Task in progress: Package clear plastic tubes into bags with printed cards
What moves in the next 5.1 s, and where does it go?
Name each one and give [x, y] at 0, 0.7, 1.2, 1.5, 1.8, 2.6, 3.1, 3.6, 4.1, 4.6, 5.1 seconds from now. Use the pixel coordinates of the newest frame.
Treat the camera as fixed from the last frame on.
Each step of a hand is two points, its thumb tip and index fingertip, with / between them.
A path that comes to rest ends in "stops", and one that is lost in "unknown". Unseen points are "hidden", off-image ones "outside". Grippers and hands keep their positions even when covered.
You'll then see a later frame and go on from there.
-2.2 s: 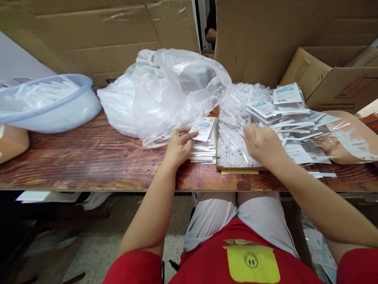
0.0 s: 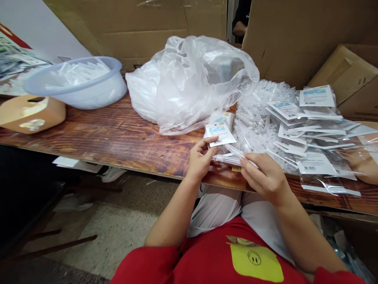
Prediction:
clear bag with printed card: [220, 135] [231, 143] [247, 143] [328, 94] [324, 96] stops
clear bag with printed card: [223, 120] [223, 120] [223, 120] [223, 120] [223, 120] [218, 124] [219, 123] [222, 125] [224, 127] [222, 126] [227, 126]
pair of clear plastic tubes: hidden hidden hidden hidden hidden hidden [243, 128] [222, 140] [225, 142] [223, 139] hidden
left hand: [220, 147]/[218, 140] [230, 158]/[218, 138] [238, 178]/[231, 135] [214, 145]/[221, 137] [211, 143]/[217, 131] [205, 133]/[213, 130] [205, 132]/[208, 126] [212, 132]/[211, 125] [217, 130]/[211, 126] [219, 134]/[213, 126] [227, 143]/[221, 129]
right hand: [245, 167]/[238, 164] [236, 166]/[241, 142] [256, 153]/[257, 147] [325, 96]/[334, 94] [297, 109]/[310, 97] [243, 122]/[239, 118] [247, 127]/[239, 122] [230, 152]/[220, 148] [228, 148]/[224, 121] [222, 143]/[223, 131] [233, 131]/[237, 130]

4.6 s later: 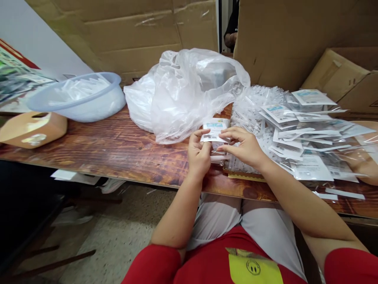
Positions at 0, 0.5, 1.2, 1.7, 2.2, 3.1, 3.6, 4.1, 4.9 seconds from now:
clear bag with printed card: [215, 133] [220, 132] [311, 99] [308, 96] [308, 96] [308, 96] [308, 96] [308, 96] hidden
clear bag with printed card: hidden hidden [215, 132] [215, 132] [212, 131] [213, 135] [216, 134] [213, 135] [318, 95]
pair of clear plastic tubes: hidden hidden hidden hidden [246, 134] [216, 153] [217, 150] [218, 147] hidden
left hand: [213, 140]/[207, 133] [220, 150]/[213, 136] [203, 149]/[210, 137] [200, 148]/[208, 140] [196, 139]/[201, 134] [205, 142]/[205, 137] [214, 142]/[208, 136] [208, 139]/[201, 135] [205, 148]/[211, 136]
right hand: [216, 149]/[217, 138] [227, 137]/[230, 136] [317, 101]/[322, 98] [241, 126]/[237, 120] [250, 140]/[243, 136] [226, 171]/[209, 166] [223, 157]/[213, 147] [214, 153]/[214, 138] [309, 105]/[331, 89]

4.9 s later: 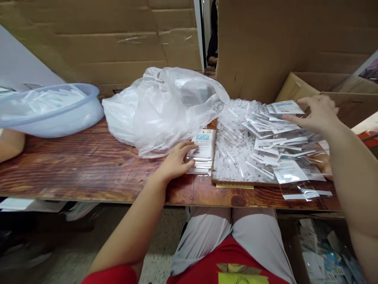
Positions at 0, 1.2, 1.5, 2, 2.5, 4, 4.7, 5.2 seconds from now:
clear bag with printed card: [202, 144] [198, 141] [198, 142] [195, 140] [196, 140] hidden [338, 180] [332, 175]
pair of clear plastic tubes: hidden hidden [217, 129] [204, 142] [192, 154] hidden hidden hidden
left hand: [192, 159]/[198, 147] [184, 149]/[188, 143] [185, 149]/[188, 143] [189, 149]/[185, 142] [186, 148]/[181, 140] [192, 156]/[193, 145] stops
right hand: [282, 117]/[297, 104] [220, 146]/[216, 142] [223, 139]/[212, 133] [194, 163]/[185, 155] [186, 166]/[186, 145] unknown

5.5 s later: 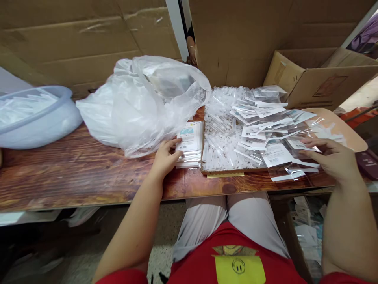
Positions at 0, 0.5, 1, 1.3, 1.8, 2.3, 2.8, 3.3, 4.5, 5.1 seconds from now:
clear bag with printed card: [190, 137] [190, 137] [190, 137] [192, 137] [190, 138] [188, 138] [188, 141] [189, 146] [212, 164] [270, 191]
pair of clear plastic tubes: hidden hidden hidden hidden hidden [211, 113] [198, 160] [189, 173] [226, 199] hidden
white adhesive backing strip: hidden hidden hidden hidden hidden hidden hidden hidden [218, 215] [283, 253]
left hand: [181, 151]/[181, 140] [182, 152]/[180, 139] [183, 151]/[180, 138] [183, 151]/[179, 137] [176, 152]/[180, 139] [176, 152]/[178, 139] [181, 151]/[180, 141] [184, 160]/[184, 149] [212, 195]/[203, 165] [270, 231]/[273, 200]
right hand: [301, 151]/[308, 148] [298, 144]/[302, 136] [247, 160]/[244, 166] [229, 137]/[228, 134] [213, 118]/[211, 114] [215, 118]/[212, 114] [200, 163]/[188, 161] [194, 180]/[181, 180] [229, 224]/[222, 169] [273, 221]/[281, 200]

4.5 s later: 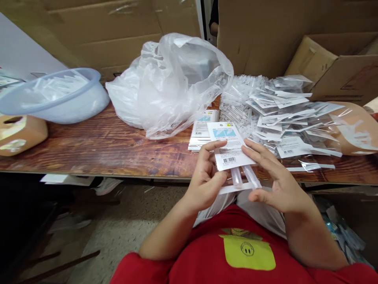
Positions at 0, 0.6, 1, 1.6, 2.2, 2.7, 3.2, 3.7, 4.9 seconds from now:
clear bag with printed card: [229, 148] [288, 179] [282, 175] [272, 161] [278, 158] [280, 159] [279, 157] [281, 155] [276, 151]
white adhesive backing strip: [236, 188] [293, 229] [287, 224] [271, 196] hidden hidden [280, 192] hidden hidden
left hand: [231, 172]/[223, 144] [281, 210]/[287, 183] [276, 204]/[280, 181] [267, 183]/[252, 188] [275, 185]/[263, 183] [280, 186]/[266, 179] [283, 183]/[265, 181] [283, 184]/[270, 181] [269, 169]/[258, 170]
right hand: [246, 197]/[242, 149] [284, 203]/[294, 185] [282, 201]/[288, 184] [276, 183]/[277, 178] [265, 192]/[270, 196] [275, 193]/[273, 200] [288, 192]/[291, 195] [278, 190]/[278, 196] unknown

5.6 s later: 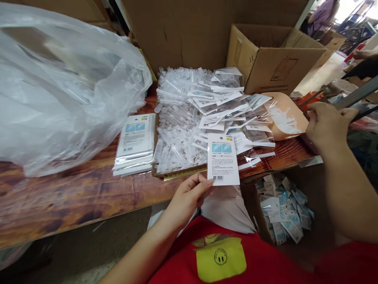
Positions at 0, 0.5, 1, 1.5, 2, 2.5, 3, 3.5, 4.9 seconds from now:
clear bag with printed card: [223, 160] [225, 162] [227, 167] [229, 175] [229, 180] [223, 174] [222, 176] [236, 196] [217, 272]
pair of clear plastic tubes: hidden hidden hidden hidden hidden hidden hidden [237, 197] outside
left hand: [217, 179]/[204, 189] [216, 180]/[209, 188] [208, 198]/[221, 192] [214, 205]/[222, 200] [216, 209]/[218, 210] [218, 207]/[218, 205] [216, 225]/[221, 201] [210, 190]/[217, 185] [203, 200]/[202, 209]
right hand: [304, 115]/[308, 112] [244, 189]/[238, 182] [244, 192]/[242, 188] [246, 203]/[250, 203] [249, 208]/[248, 211] [245, 208]/[246, 206] [246, 200]/[243, 203] [254, 168]/[260, 164] [230, 234]/[215, 228]

